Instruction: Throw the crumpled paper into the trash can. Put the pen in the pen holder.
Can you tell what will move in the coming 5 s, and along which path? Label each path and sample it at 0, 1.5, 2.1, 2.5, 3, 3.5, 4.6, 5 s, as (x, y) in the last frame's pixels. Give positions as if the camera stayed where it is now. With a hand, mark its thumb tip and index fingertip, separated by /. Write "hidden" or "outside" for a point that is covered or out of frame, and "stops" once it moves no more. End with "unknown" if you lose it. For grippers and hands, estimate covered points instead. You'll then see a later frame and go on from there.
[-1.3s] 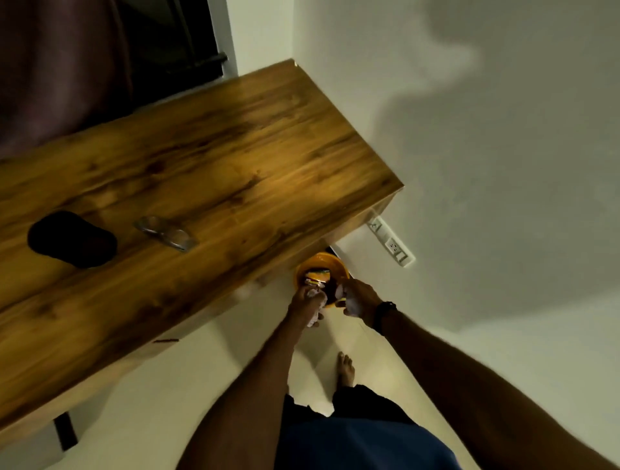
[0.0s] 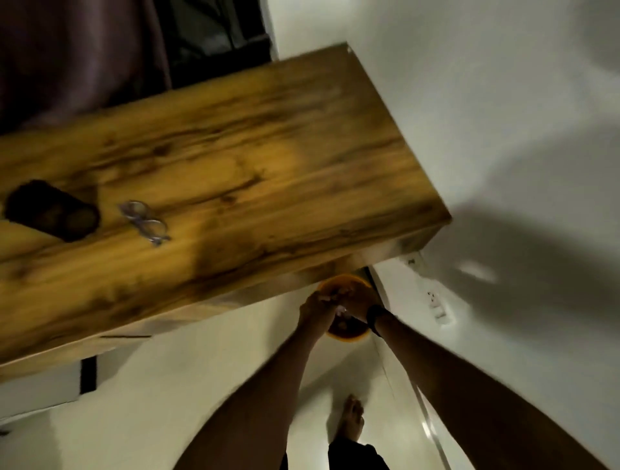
blue and silver pen: hidden outside outside outside outside (8, 146) (39, 161) (50, 150)
left hand: (340, 299)/(337, 303) outside outside outside outside outside outside outside
right hand: (335, 298)/(338, 304) outside outside outside outside outside outside outside

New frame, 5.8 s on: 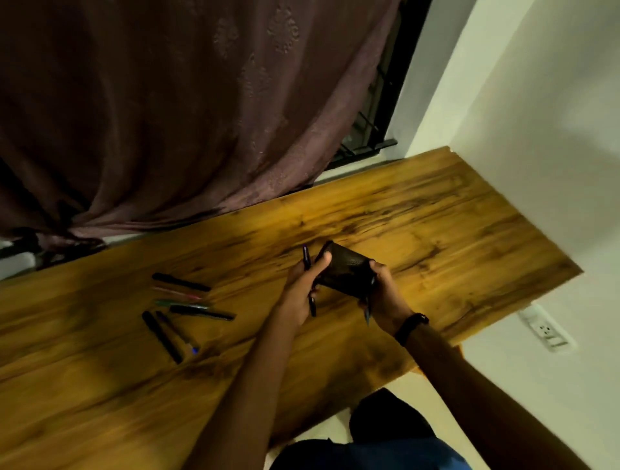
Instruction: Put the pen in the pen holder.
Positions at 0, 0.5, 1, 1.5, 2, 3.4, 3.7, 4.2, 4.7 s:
black mesh pen holder: (345, 269) (482, 250) (547, 248) (569, 243) (569, 243) (330, 281) (308, 295) stops
black pen: (309, 280) (442, 227) (496, 227) (521, 221) (316, 270) stops
blue and silver pen: (368, 308) (498, 244) (554, 246) (596, 241) (550, 234) (317, 286) stops
left hand: (331, 256)/(328, 265) (469, 235)/(473, 228) (536, 209)/(539, 213) (560, 219)/(553, 220) (533, 239)/(526, 225) (310, 311)/(308, 283) (246, 335)/(236, 327) (201, 339)/(170, 336) (204, 361)/(188, 355)
right hand: (370, 261)/(350, 261) (489, 239)/(489, 241) (556, 250)/(559, 241) (608, 232)/(592, 236) (568, 225)/(556, 227) (328, 309)/(328, 265) (307, 323)/(308, 270) (239, 321)/(239, 292) (242, 345)/(228, 335)

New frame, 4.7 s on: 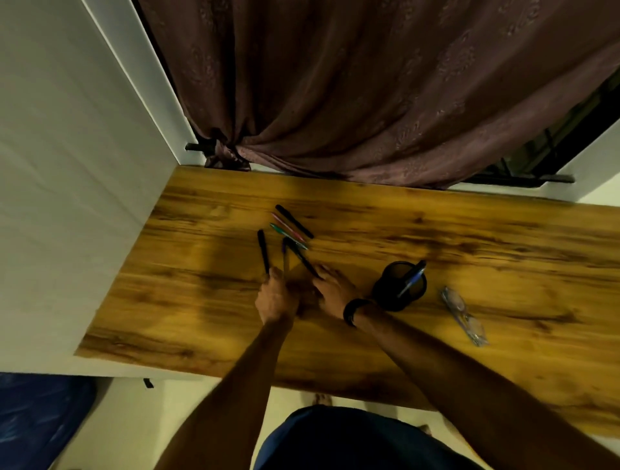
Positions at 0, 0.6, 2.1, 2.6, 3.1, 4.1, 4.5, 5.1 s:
thin pen with blue cap: (286, 262) (302, 267) (393, 256) (387, 267) stops
black pen: (302, 258) (316, 284) (428, 266) hidden hidden hidden hidden hidden
black pen: (263, 252) (263, 252) (263, 252) (263, 252) (261, 248) (274, 229) (348, 239) (380, 244)
green pen: (289, 236) (289, 236) (289, 236) (289, 236) (288, 230) (324, 278) (410, 250) (403, 274)
left hand: (289, 289)/(279, 278) (296, 294)/(285, 287) (412, 265)/(401, 271) (303, 252)/(291, 251) (262, 261)/(245, 255) (275, 237)/(281, 242) (350, 236)/(356, 236) (378, 236)/(385, 242)
right hand: (322, 296)/(313, 282) (328, 294)/(330, 294) (426, 268)/(436, 241) (328, 265)/(328, 243) (300, 267)/(295, 239) (318, 279)/(315, 267) (414, 243)/(406, 240) (411, 277)/(417, 271)

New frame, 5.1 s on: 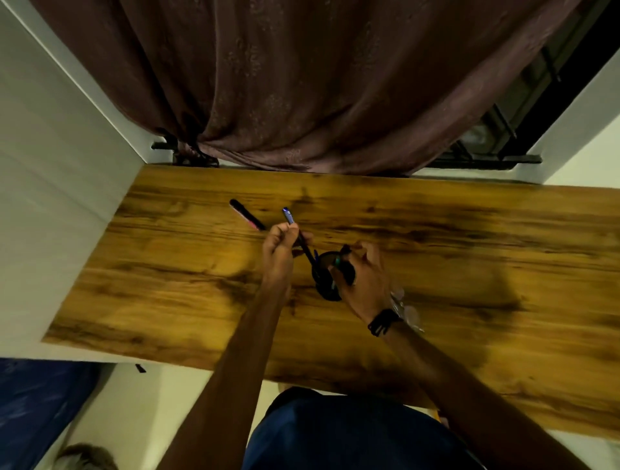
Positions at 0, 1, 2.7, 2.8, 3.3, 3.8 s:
black pen: (299, 235) hidden (332, 245) stops
green pen: (337, 264) (347, 271) stops
pink pen: (246, 218) (246, 218) (239, 214) (232, 220) (237, 237) (257, 224)
black pen: (248, 214) (248, 214) (256, 232) (259, 235) (265, 250) (272, 236)
left hand: (294, 228)/(298, 234) (287, 249)/(274, 235) (241, 222)/(240, 216) (237, 226)/(238, 224) (234, 236)/(230, 233) (257, 223)/(262, 227)
right hand: (332, 267)/(343, 261) (294, 254)/(294, 238) (258, 248)/(262, 229) (260, 252)/(268, 233) (263, 262)/(276, 249) (271, 235)/(267, 225)

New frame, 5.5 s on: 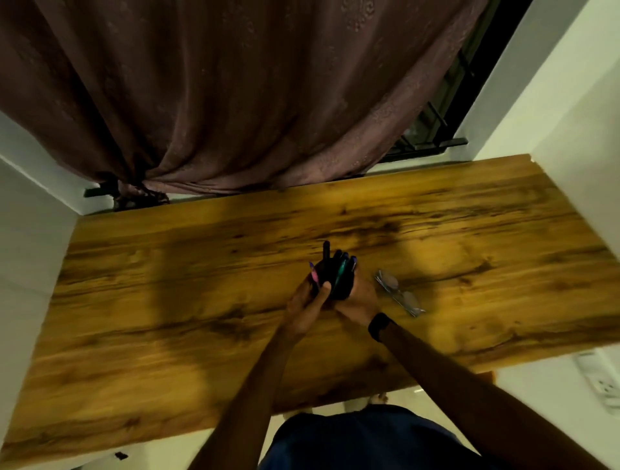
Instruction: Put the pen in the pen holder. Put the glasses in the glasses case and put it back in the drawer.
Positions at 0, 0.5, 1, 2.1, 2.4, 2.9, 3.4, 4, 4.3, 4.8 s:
black mesh pen holder: (335, 280) (432, 273) (577, 278) (603, 268) stops
clear-framed glasses: (399, 294) (399, 294) (399, 294) (399, 294) (399, 294) (381, 282) (364, 289) stops
right hand: (324, 299)/(334, 270) (416, 284)/(445, 258) (580, 280)/outside (511, 288)/(513, 267) (469, 294)/(464, 273) (381, 304)/(387, 287) (332, 357)/(337, 322) (297, 436)/(301, 390) (287, 438)/(292, 396) outside/(293, 452)

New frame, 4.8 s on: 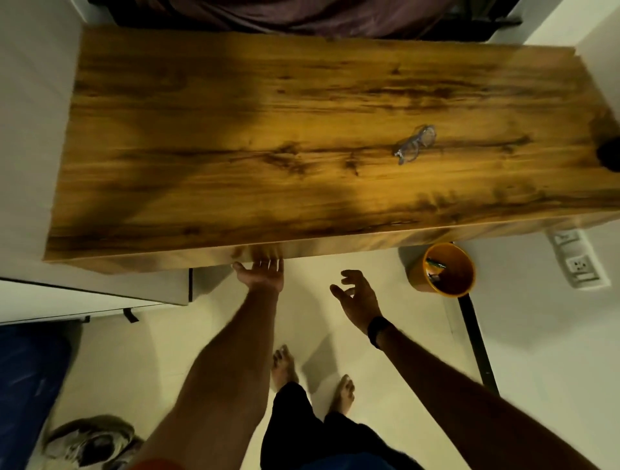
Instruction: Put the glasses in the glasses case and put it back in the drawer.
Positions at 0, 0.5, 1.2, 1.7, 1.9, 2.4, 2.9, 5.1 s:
clear-framed glasses: (415, 144) (415, 144) (415, 144) (415, 144) (415, 144) (415, 144) (415, 144) (363, 195)
wooden desk drawer: (254, 254) (266, 273) (276, 296) (265, 308) stops
red glasses case: hidden (357, 262) (363, 301) (355, 300) (378, 238) (391, 197) (409, 189) (357, 188)
left hand: (239, 257)/(263, 247) (236, 301)/(260, 285) (338, 328)/(308, 304) (331, 230)/(324, 217) (344, 190)/(336, 185) (383, 214)/(369, 173) (405, 202)/(400, 172) (355, 172)/(354, 160)
right hand: (333, 287)/(341, 276) (332, 306)/(342, 302) (373, 314)/(369, 280) (366, 308)/(361, 281) (384, 237)/(376, 221) (399, 201)/(407, 177) (408, 208)/(416, 168) (379, 190)/(370, 182)

